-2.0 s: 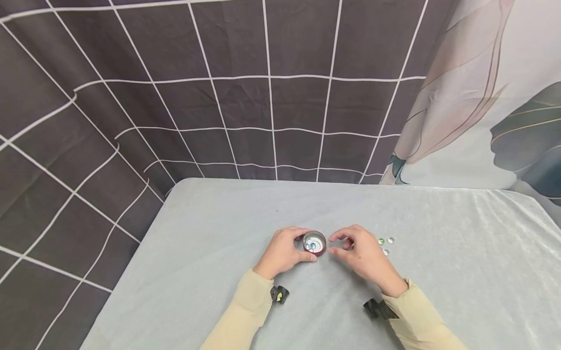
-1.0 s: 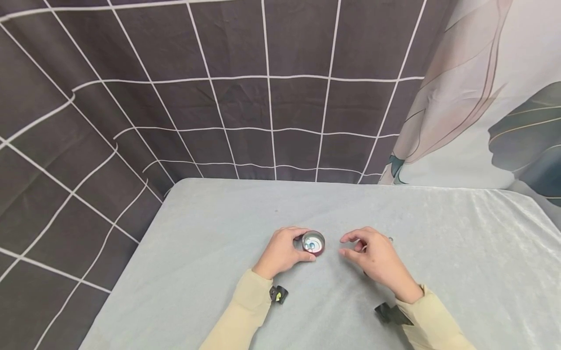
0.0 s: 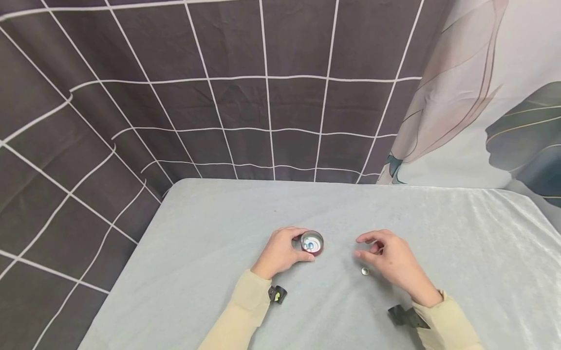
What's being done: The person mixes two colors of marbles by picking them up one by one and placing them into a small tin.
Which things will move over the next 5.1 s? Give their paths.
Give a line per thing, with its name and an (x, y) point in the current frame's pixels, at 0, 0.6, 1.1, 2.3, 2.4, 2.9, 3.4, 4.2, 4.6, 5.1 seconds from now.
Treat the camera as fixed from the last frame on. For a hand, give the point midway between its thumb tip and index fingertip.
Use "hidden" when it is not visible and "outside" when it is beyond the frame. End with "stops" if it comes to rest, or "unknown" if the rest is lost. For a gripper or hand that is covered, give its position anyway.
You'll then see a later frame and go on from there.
right hand: (361, 250) (373, 248) (380, 250) (386, 255) stops

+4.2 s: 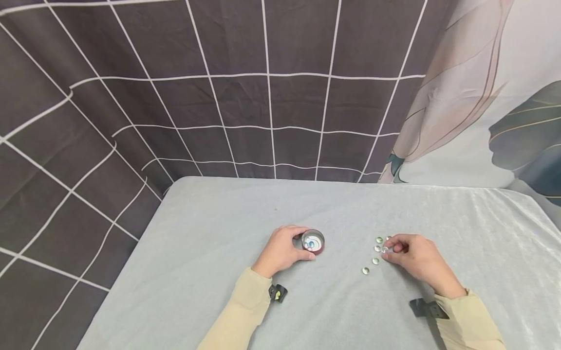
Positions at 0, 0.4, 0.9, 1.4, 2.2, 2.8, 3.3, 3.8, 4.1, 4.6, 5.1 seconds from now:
clear glass marble: (385, 250) (386, 249) (385, 247) (383, 247) (376, 245) (368, 243) (357, 242) (345, 241) (338, 242) (330, 242) (324, 241)
right hand: (389, 253) (389, 253) (389, 251) (388, 251) (380, 250) (371, 247) (360, 245) (349, 244) (343, 244) (335, 245) (329, 245)

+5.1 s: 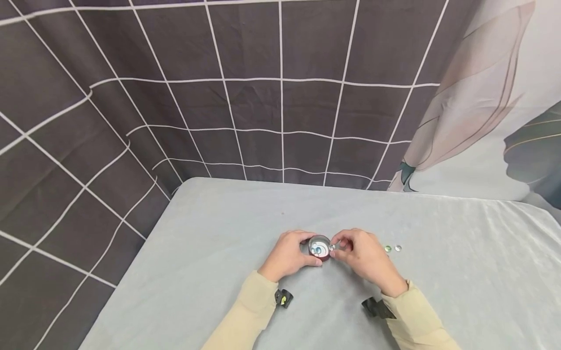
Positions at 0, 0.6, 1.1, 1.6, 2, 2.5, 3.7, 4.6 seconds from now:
right hand: (336, 251) (331, 252) (329, 254) (329, 254) (330, 254) (334, 252) (367, 240) (394, 235)

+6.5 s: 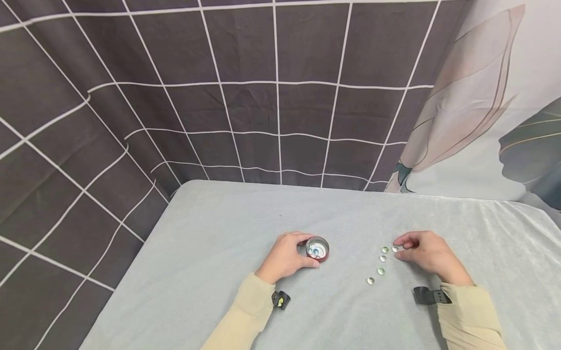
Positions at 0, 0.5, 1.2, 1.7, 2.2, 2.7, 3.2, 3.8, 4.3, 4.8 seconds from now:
clear glass marble: (395, 249) (396, 248) (396, 247) (396, 245) (394, 243) (390, 239) (386, 238) (373, 237) (357, 239) (340, 243)
right hand: (400, 252) (400, 253) (400, 250) (400, 248) (398, 246) (394, 244) (391, 242) (378, 240) (361, 242) (344, 246)

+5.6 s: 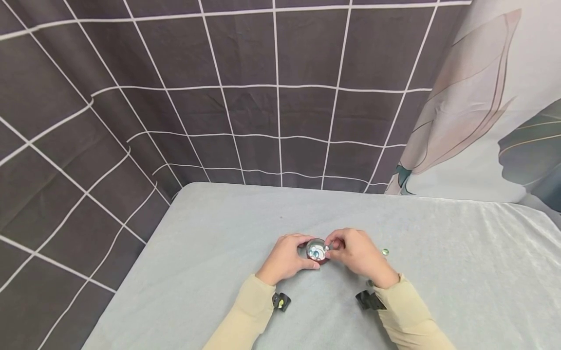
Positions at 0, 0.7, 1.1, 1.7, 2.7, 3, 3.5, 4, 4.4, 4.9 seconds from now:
right hand: (332, 252) (329, 255) (329, 254) (330, 253) (346, 249) (351, 248) (361, 245) (374, 246) (382, 247) (389, 249)

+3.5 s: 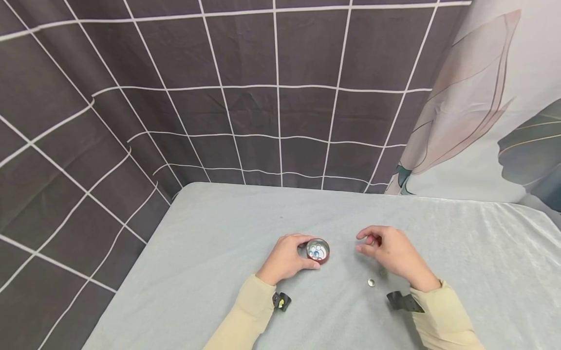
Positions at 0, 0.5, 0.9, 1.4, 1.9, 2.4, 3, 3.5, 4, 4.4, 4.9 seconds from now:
right hand: (361, 245) (374, 246) (382, 246) (389, 249) (390, 253) (390, 254) (390, 255) (390, 255) (390, 254) (389, 253) (388, 250)

